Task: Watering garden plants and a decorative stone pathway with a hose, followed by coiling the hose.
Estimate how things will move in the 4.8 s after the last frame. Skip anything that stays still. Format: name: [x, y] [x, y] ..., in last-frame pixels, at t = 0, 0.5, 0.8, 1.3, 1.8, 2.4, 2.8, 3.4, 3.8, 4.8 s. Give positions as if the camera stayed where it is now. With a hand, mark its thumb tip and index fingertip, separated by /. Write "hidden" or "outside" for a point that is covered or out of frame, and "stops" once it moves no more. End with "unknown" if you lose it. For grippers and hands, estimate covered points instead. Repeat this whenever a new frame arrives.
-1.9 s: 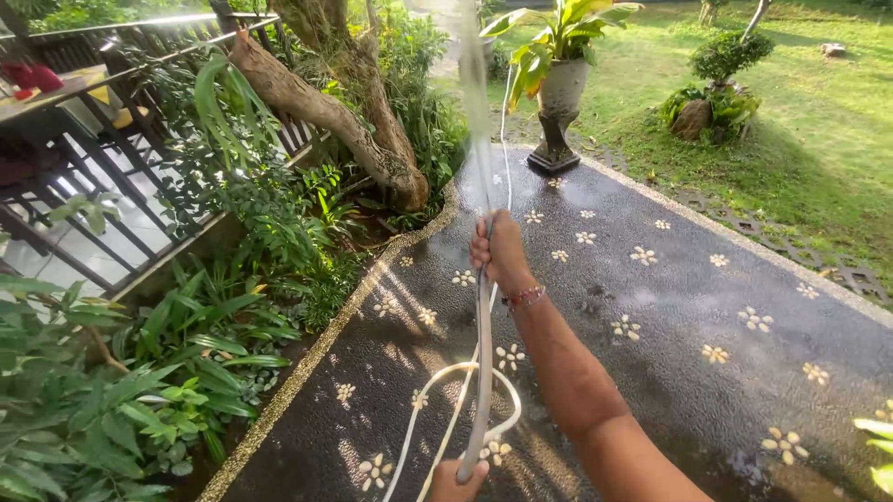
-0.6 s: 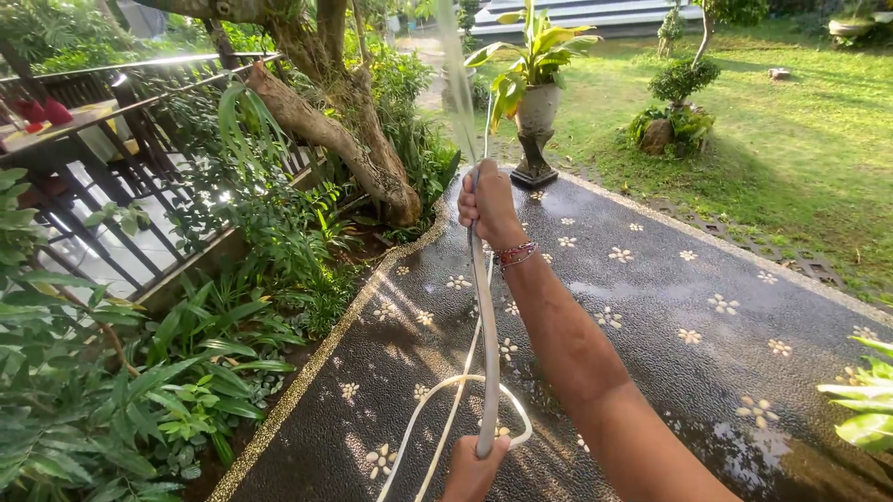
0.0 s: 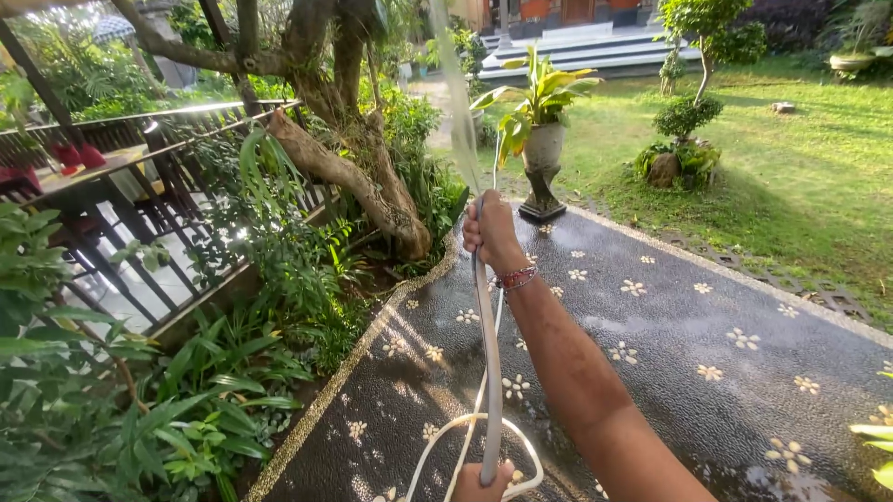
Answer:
white garden hose: [493, 365] [477, 343] [469, 303] [482, 279] [492, 299] [502, 324] [519, 336] [525, 368] [493, 349] [388, 293]
left hand: [507, 469]/[496, 496] [494, 442]/[483, 465] [485, 399]/[475, 421] [489, 376]/[483, 400] [498, 405]/[490, 428] [505, 428]/[495, 453] [516, 442]/[510, 466] [511, 468]/[506, 492] [481, 443]/[476, 462] [402, 353]/[389, 368]
right hand: [483, 194]/[478, 212] [471, 168]/[463, 188] [467, 118]/[457, 137] [491, 85]/[481, 105] [502, 131]/[493, 149] [511, 161]/[499, 177] [530, 183]/[516, 200] [527, 226]/[519, 237] [509, 218]/[496, 229] [360, 197]/[351, 172]

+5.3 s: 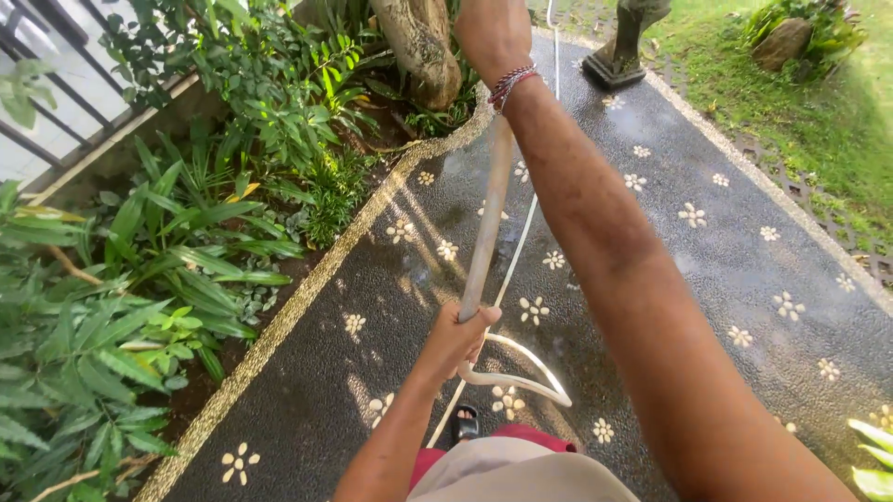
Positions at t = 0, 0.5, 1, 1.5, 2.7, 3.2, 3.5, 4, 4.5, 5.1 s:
white garden hose: [491, 216] [499, 148] [409, 86] [388, 79] [386, 120] [317, 34] [275, 9] [299, 129] [309, 165] [356, 182]
left hand: [495, 311]/[472, 342] [496, 238]/[470, 265] [403, 178]/[376, 200] [363, 156]/[337, 174] [372, 204]/[361, 221] [325, 114]/[303, 134] [276, 86]/[254, 107] [288, 195]/[272, 202] [302, 236]/[297, 248] [331, 254]/[330, 258]

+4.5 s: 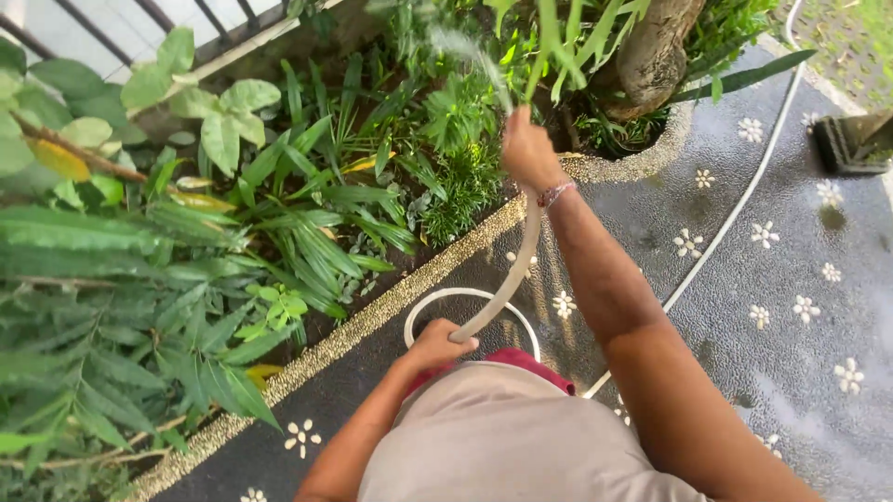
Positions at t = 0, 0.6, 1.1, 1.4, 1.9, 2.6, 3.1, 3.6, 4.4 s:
white garden hose: [516, 275] [565, 321] [534, 336] [494, 363] [378, 434] outside outside outside outside
left hand: [475, 349]/[460, 351] [503, 391]/[496, 387] [502, 415]/[493, 416] [485, 430]/[474, 433] [414, 484]/[408, 496] outside outside outside outside
right hand: [504, 133]/[510, 123] [511, 220]/[511, 205] [445, 253]/[441, 237] [368, 317]/[358, 301] [197, 445]/[187, 422] outside outside outside unknown

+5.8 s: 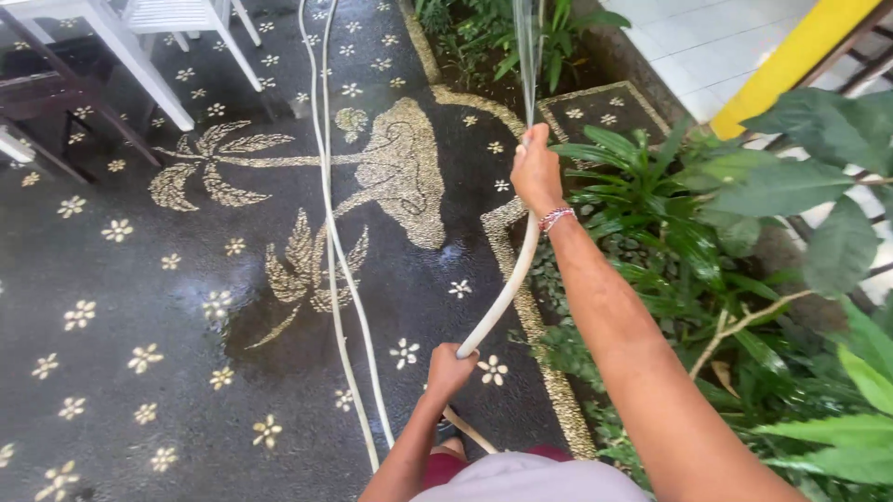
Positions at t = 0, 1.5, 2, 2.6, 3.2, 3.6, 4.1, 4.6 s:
white garden hose: [512, 286] [481, 220] [475, 210] [399, 103] [358, 65] [400, 110] [453, 169] [500, 209]
left hand: [477, 354]/[472, 362] [445, 282]/[441, 285] [446, 272]/[444, 277] [362, 164]/[359, 173] [335, 133]/[337, 140] [366, 164]/[363, 172] [409, 206]/[405, 210] [451, 222]/[445, 225]
right hand: [519, 147]/[525, 138] [511, 126]/[505, 133] [492, 117]/[488, 123] outside/[427, 6] outside [428, 12]/[419, 20] [487, 90]/[478, 95] [540, 147]/[530, 154]

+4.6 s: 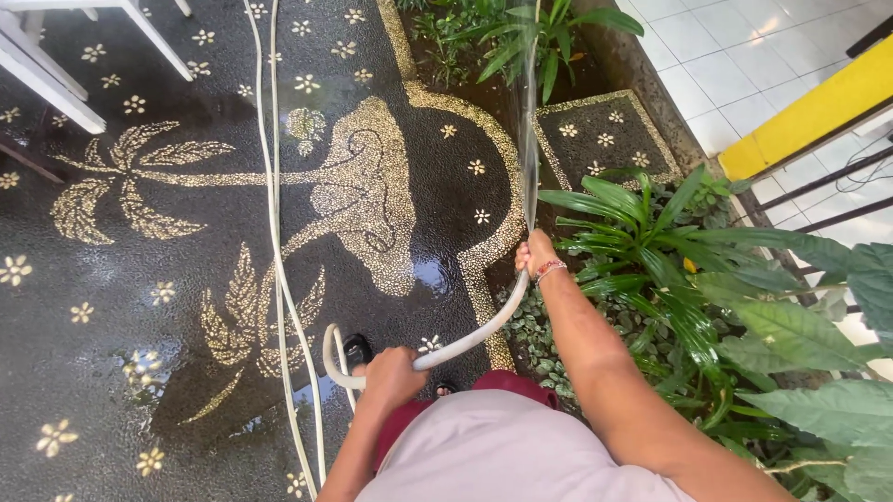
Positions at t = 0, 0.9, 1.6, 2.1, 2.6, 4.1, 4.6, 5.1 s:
white garden hose: [487, 330] [375, 217] [302, 145] [274, 23] [291, 57] [279, 236] [188, 289] [181, 423]
left hand: [424, 372]/[416, 369] [308, 275]/[309, 277] [249, 194]/[251, 204] [254, 99]/[258, 113] [258, 115]/[259, 127] [271, 302]/[260, 310] [292, 328]/[289, 333] [283, 446]/[289, 449]
right hand: [538, 230]/[526, 241] [426, 110]/[415, 119] [348, 38]/[337, 46] outside outside [197, 186]/[210, 189] outside/[12, 324] outside/[22, 499]

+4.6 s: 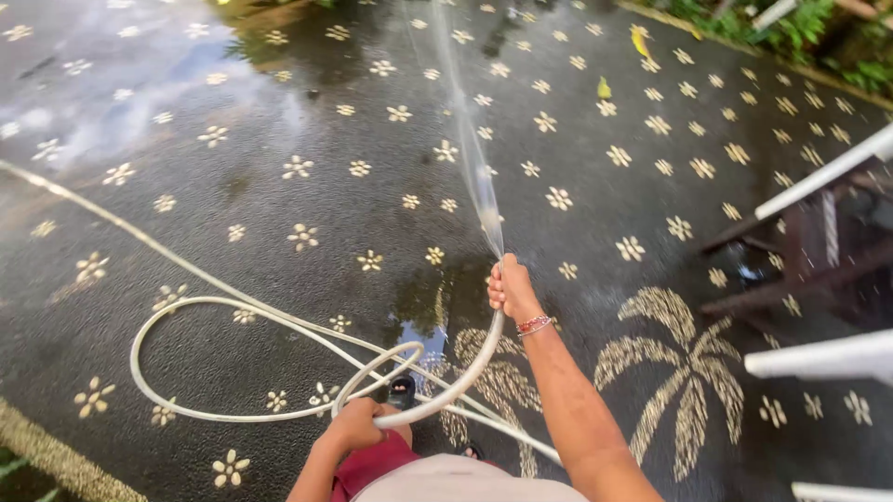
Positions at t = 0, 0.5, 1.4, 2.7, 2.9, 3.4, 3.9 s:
white garden hose: [463, 382] [370, 315] [362, 163] [254, 17] outside [220, 4] outside
left hand: [376, 433]/[379, 425] [288, 368]/[286, 368] [307, 196]/[309, 199] [207, 42]/[206, 48] [197, 11]/[195, 18] outside/[164, 3] outside
right hand: [504, 261]/[500, 275] [409, 208]/[403, 223] [390, 94]/[385, 99] outside outside outside outside

